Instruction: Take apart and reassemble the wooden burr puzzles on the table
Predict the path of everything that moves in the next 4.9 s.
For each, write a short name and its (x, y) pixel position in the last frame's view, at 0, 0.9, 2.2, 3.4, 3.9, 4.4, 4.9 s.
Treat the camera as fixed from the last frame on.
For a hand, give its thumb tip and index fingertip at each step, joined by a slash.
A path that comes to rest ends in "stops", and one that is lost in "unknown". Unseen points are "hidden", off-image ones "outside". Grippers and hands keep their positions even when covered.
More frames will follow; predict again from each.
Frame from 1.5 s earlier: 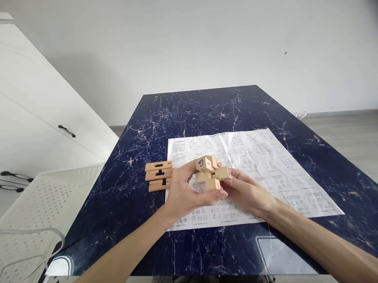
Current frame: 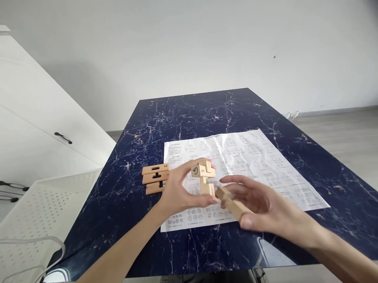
partly assembled light wooden burr puzzle: (204, 178) (218, 192) (216, 194) (214, 200) (222, 198) (221, 200) (219, 195)
notched light wooden puzzle bar: (233, 204) (230, 195) (227, 196) (227, 200) (228, 198) (230, 199) (225, 192)
left hand: (219, 206)/(211, 164) (232, 226)/(227, 176) (235, 227)/(225, 178) (231, 222)/(234, 189) (236, 230)/(234, 180) (236, 228)/(234, 186) (236, 216)/(228, 181)
right hand: (237, 225)/(218, 186) (230, 193)/(212, 186) (233, 188)/(215, 183) (230, 196)/(211, 196) (231, 193)/(213, 187) (234, 190)/(214, 196) (231, 185)/(211, 186)

